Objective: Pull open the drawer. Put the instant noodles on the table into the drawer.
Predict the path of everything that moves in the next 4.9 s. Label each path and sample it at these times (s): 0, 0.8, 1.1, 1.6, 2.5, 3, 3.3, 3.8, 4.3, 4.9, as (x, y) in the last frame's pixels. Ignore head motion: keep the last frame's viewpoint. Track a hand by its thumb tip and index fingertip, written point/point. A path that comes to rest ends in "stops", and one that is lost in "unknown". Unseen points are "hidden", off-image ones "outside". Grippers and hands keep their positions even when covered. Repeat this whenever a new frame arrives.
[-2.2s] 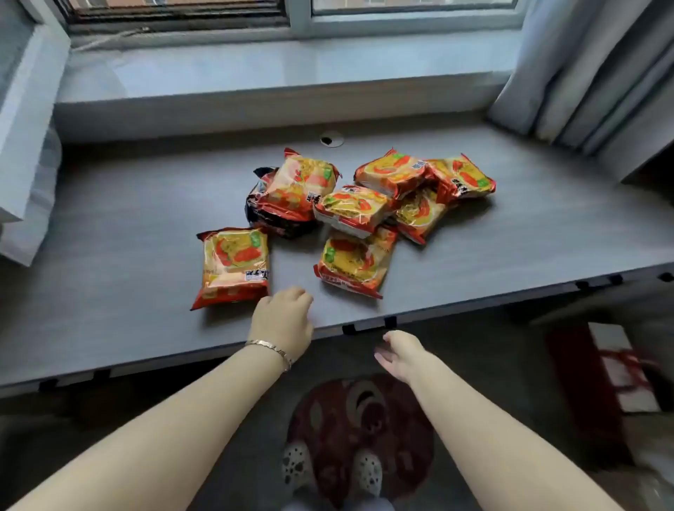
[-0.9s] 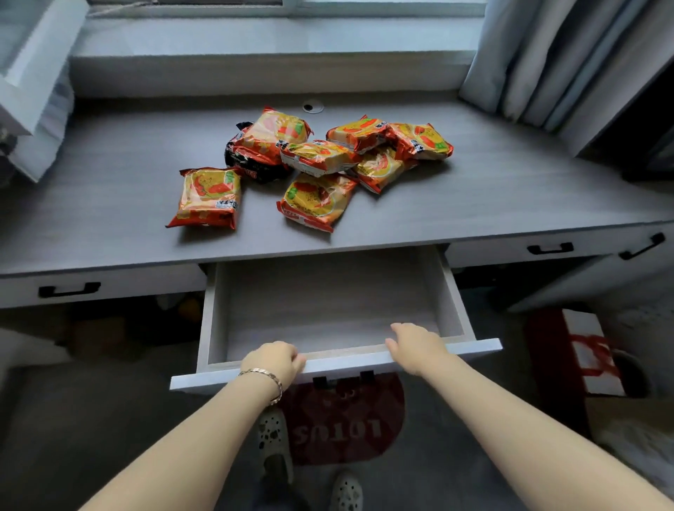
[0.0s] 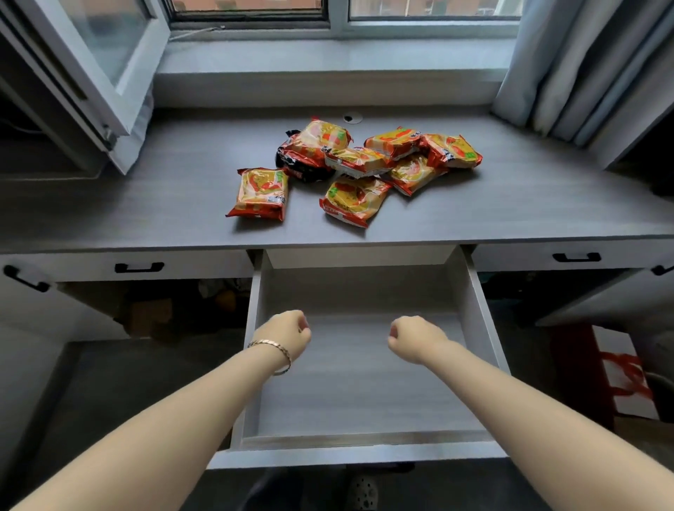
orange instant noodle packet: (260, 194) (266, 195) (267, 202) (307, 281) (291, 307) stops
orange instant noodle packet: (355, 199) (351, 196) (347, 205) (366, 315) (334, 331) stops
orange instant noodle packet: (317, 142) (317, 142) (317, 142) (317, 142) (317, 142) (322, 136) (320, 136) (357, 247) (342, 319) (333, 295)
orange instant noodle packet: (358, 160) (358, 160) (358, 160) (358, 160) (358, 160) (354, 154) (354, 160) (407, 311) (386, 351) hidden
left hand: (304, 326)/(305, 329) (278, 191)/(240, 175) (276, 189)/(250, 194) (305, 290)/(321, 270) (328, 197)/(337, 197) (325, 139)/(320, 132) (335, 138)/(316, 137) (352, 259)/(366, 243) (346, 306)/(363, 305) (313, 154)/(310, 136)
right hand: (393, 334)/(394, 339) (335, 192)/(375, 210) (326, 196)/(359, 217) (349, 335)/(373, 318) (360, 236)/(360, 236) (357, 150)/(376, 150) (352, 151)/(375, 165) (401, 308)/(427, 319) (381, 359)/(393, 366) (354, 180)/(359, 185)

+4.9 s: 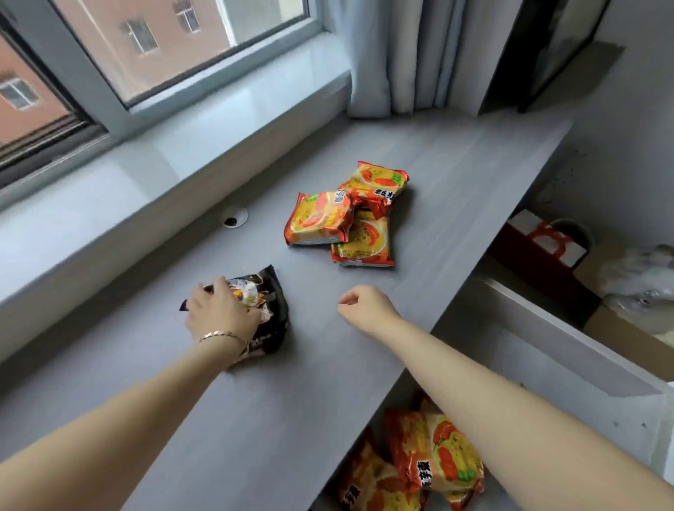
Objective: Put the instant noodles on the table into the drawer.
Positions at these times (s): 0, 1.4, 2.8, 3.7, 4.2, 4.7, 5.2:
black instant noodle packet: (244, 313) (512, 460) (509, 454) stops
orange instant noodle packet: (320, 217) (320, 217) (444, 294) (441, 381) stops
orange instant noodle packet: (363, 238) (363, 238) (502, 310) (513, 387) stops
orange instant noodle packet: (376, 184) (376, 184) (376, 184) (376, 184) (370, 187) (481, 332) outside
left hand: (254, 311)/(223, 289) (393, 352)/(405, 354) (416, 316)/(426, 284) (399, 258)/(398, 237) (382, 212)/(354, 188) (444, 367)/(465, 292) (439, 485)/(438, 434)
right hand: (341, 305)/(340, 299) (518, 439)/(529, 448) (504, 315)/(518, 311) (464, 279)/(458, 275) (437, 241)/(428, 241) (471, 279)/(467, 304) (522, 493)/(524, 503)

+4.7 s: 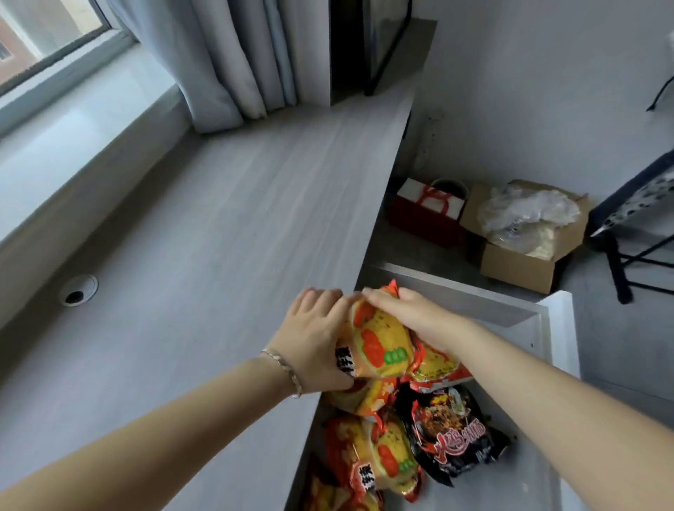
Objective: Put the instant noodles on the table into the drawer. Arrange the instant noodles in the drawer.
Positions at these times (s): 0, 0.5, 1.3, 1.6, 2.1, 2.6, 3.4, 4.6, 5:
orange instant noodle packet: (335, 495) (335, 495) outside outside (308, 504) (309, 505) outside stops
orange instant noodle packet: (404, 494) (404, 494) (404, 494) (404, 494) (404, 494) (404, 494) (404, 494) (351, 446) (346, 439)
orange instant noodle packet: (374, 453) (374, 453) (374, 453) (374, 453) (374, 453) (374, 453) (381, 446) (451, 475) (436, 469)
black instant noodle packet: (450, 428) (450, 428) (450, 428) (450, 428) (450, 428) (443, 420) (482, 373) stops
orange instant noodle packet: (376, 337) (477, 508) outside outside outside outside stops
left hand: (355, 385)/(355, 296) (391, 497)/(378, 442) outside/(344, 486) outside/(360, 479) outside/(341, 474) outside/(327, 478) (373, 446)/(337, 443) (358, 457)/(363, 399) (360, 486)/(363, 403)
right hand: (355, 284)/(362, 306) (463, 462)/(470, 466) outside/(448, 510) (416, 506)/(434, 494) (397, 503)/(411, 501) (422, 447)/(429, 456) (404, 421)/(424, 444) (448, 453)/(458, 436) (439, 447)/(456, 425)

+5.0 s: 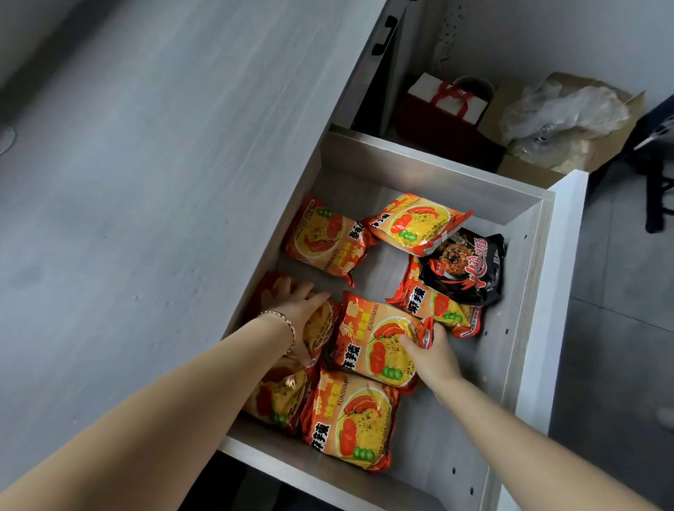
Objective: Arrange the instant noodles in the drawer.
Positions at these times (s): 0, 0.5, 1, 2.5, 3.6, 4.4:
orange instant noodle packet: (437, 302) (437, 302) (436, 295) (269, 397) (256, 398) (256, 398)
orange instant noodle packet: (327, 239) (327, 239) (327, 239) (327, 239) (372, 345) (293, 316)
left hand: (310, 363)/(325, 289) (331, 355)/(335, 296) (324, 349)/(345, 303) (295, 390)/(291, 350) (349, 317)/(340, 299) (275, 323)/(262, 286)
right hand: (399, 335)/(424, 319) (395, 337)/(397, 320) (437, 327)/(450, 283) (364, 316)/(359, 308) (344, 304)/(342, 270) (319, 315)/(327, 305)

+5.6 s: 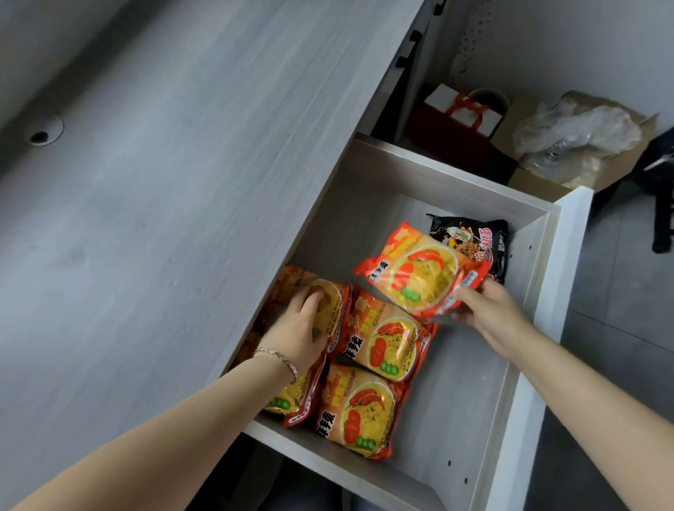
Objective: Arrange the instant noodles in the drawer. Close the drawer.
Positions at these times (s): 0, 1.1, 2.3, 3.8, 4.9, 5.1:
grey wooden drawer with white front: (411, 327) (411, 327) (411, 327) (411, 327) (389, 294) (347, 289)
black instant noodle packet: (471, 245) (471, 245) (432, 239) (361, 237) (361, 237) hidden
orange instant noodle packet: (421, 271) (355, 417) stops
left hand: (325, 326)/(321, 283) (352, 375)/(351, 364) (336, 313)/(323, 267) (433, 305)/(422, 300) (423, 330)/(413, 336) (365, 311)/(357, 331)
right hand: (449, 293)/(446, 283) (399, 378)/(400, 369) (458, 262)/(457, 261) (546, 271)/(528, 268) (468, 274)/(479, 284) (408, 258)/(396, 253)

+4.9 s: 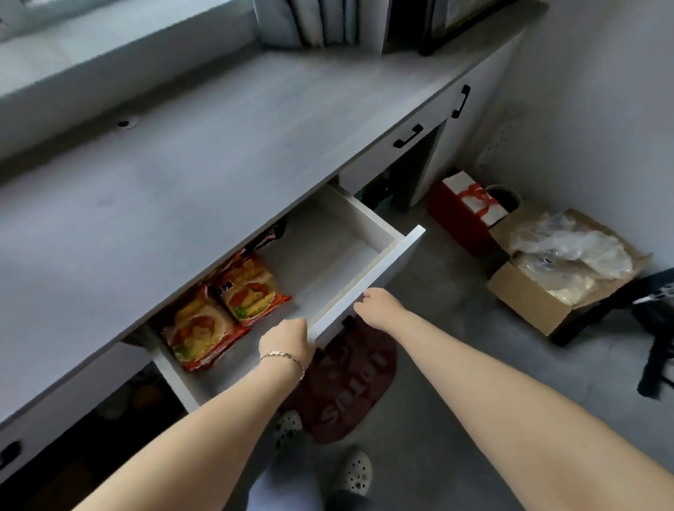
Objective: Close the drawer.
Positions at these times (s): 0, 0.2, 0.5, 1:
grey wooden drawer with white front: (290, 295) (268, 285) (250, 265) (240, 263)
left hand: (309, 334)/(301, 337) (274, 305)/(265, 320) (230, 263)/(233, 281) (199, 250)/(219, 270)
right hand: (359, 305)/(360, 313) (320, 278)/(318, 274) (268, 243)/(285, 236) (251, 232)/(261, 235)

